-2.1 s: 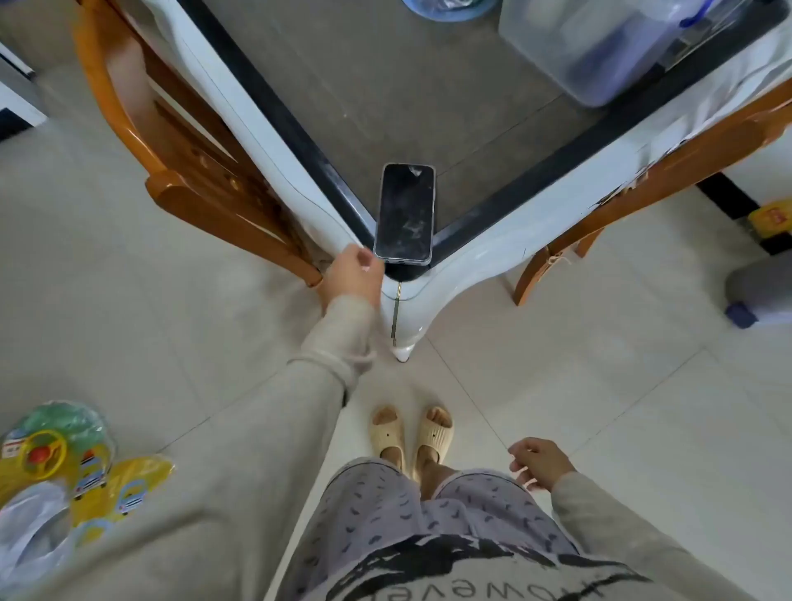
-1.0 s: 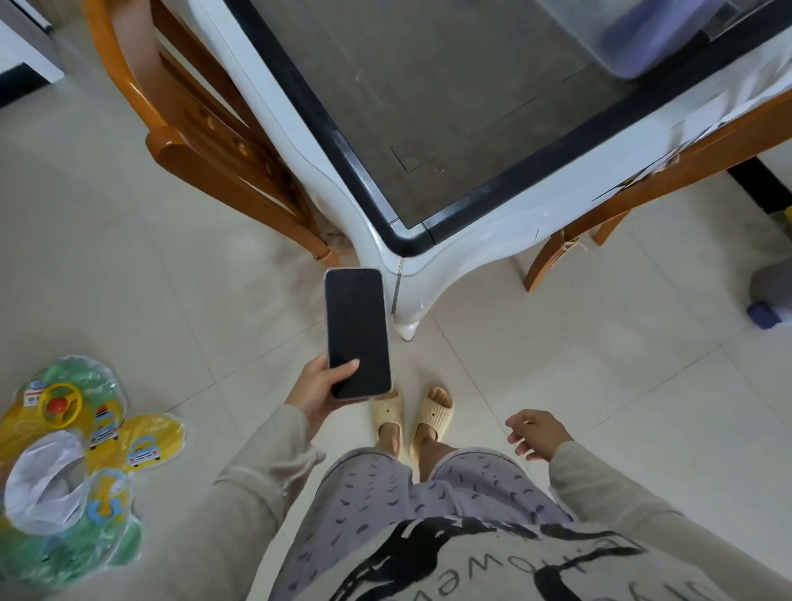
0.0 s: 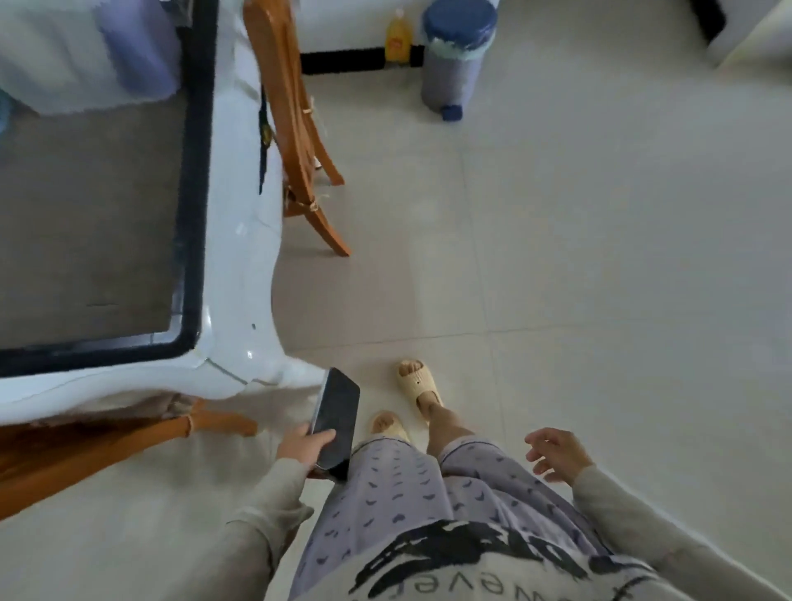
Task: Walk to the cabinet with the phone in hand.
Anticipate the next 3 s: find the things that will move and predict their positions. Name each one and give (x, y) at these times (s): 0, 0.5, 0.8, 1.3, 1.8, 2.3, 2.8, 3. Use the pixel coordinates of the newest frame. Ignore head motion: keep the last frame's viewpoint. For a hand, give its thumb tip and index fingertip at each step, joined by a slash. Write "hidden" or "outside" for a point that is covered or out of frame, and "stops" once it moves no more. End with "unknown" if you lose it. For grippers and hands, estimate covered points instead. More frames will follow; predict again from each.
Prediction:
black smartphone: (335, 423) (475, 353) (513, 331) (611, 249) (791, 161) outside outside outside
left hand: (334, 431)/(327, 427) (465, 362)/(459, 360) (508, 339)/(492, 334) (605, 255)/(589, 258) (782, 162)/(766, 169) outside outside outside
right hand: (533, 442)/(525, 445) (616, 503)/(608, 498) (696, 426)/(677, 426) (780, 365)/(754, 363) outside outside outside outside

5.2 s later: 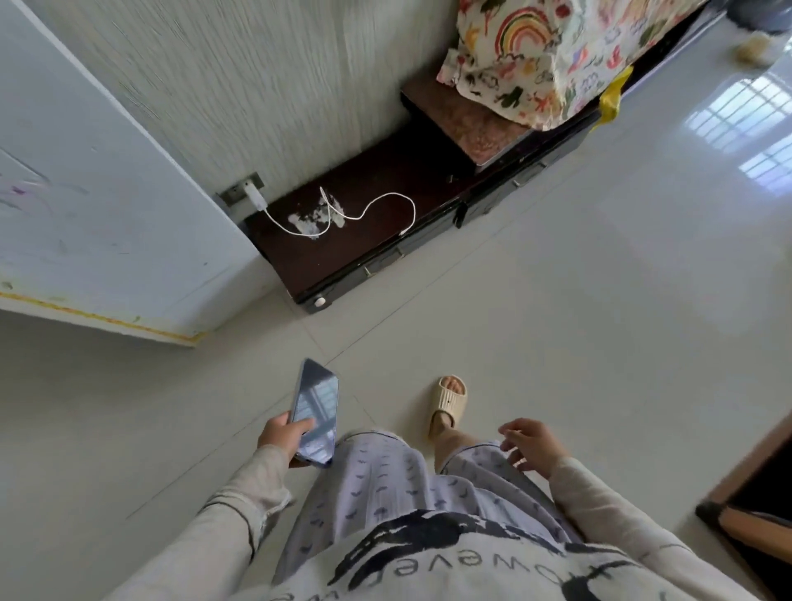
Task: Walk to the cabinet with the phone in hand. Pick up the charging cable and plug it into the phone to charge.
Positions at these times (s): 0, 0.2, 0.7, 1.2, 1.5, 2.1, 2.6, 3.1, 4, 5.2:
black smartphone: (314, 411) (322, 418) (335, 345) (323, 263) (319, 283) (343, 257) (343, 270) (323, 253) (320, 224) (303, 208)
white charging cable: (337, 211) (337, 211) (337, 211) (337, 211) (337, 211) (337, 211) (336, 214) (322, 193) (307, 172) (309, 173)
left hand: (310, 421)/(308, 421) (322, 431)/(316, 434) (338, 348)/(335, 354) (325, 266)/(322, 275) (322, 282)/(322, 294) (346, 261)/(346, 261) (344, 273)/(344, 272) (326, 253)/(327, 257) (321, 224)/(325, 226) (309, 211)/(308, 214)
right hand: (508, 434)/(500, 434) (525, 367)/(509, 369) (516, 299)/(509, 304) (500, 253)/(495, 258) (470, 228)/(464, 232) (420, 224)/(419, 233) (400, 228)/(400, 232) (378, 222)/(379, 225) (340, 214)/(343, 225) (330, 224)/(330, 221)

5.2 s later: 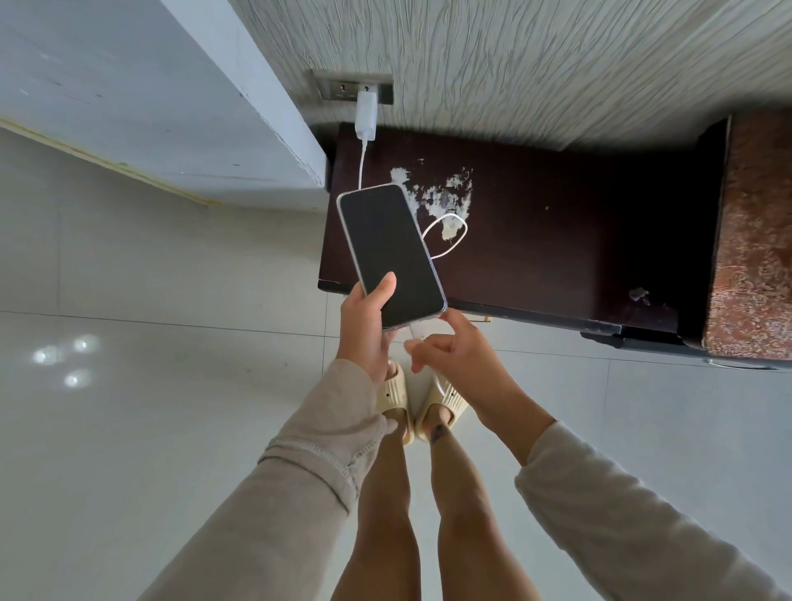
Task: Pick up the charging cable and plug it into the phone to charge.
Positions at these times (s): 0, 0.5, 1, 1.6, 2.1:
black smartphone: (391, 257) (395, 257) (437, 247) (427, 249) (428, 250)
white charging cable: (443, 226) (432, 236) (468, 249) (453, 246) (455, 253)
left hand: (393, 277)/(394, 264) (397, 274)/(398, 265) (436, 264)/(441, 256) (421, 266)/(412, 264) (409, 273)/(412, 268)
right hand: (403, 336)/(413, 311) (503, 330)/(497, 327) (507, 298)/(499, 294) (486, 303)/(485, 299) (480, 308)/(480, 302)

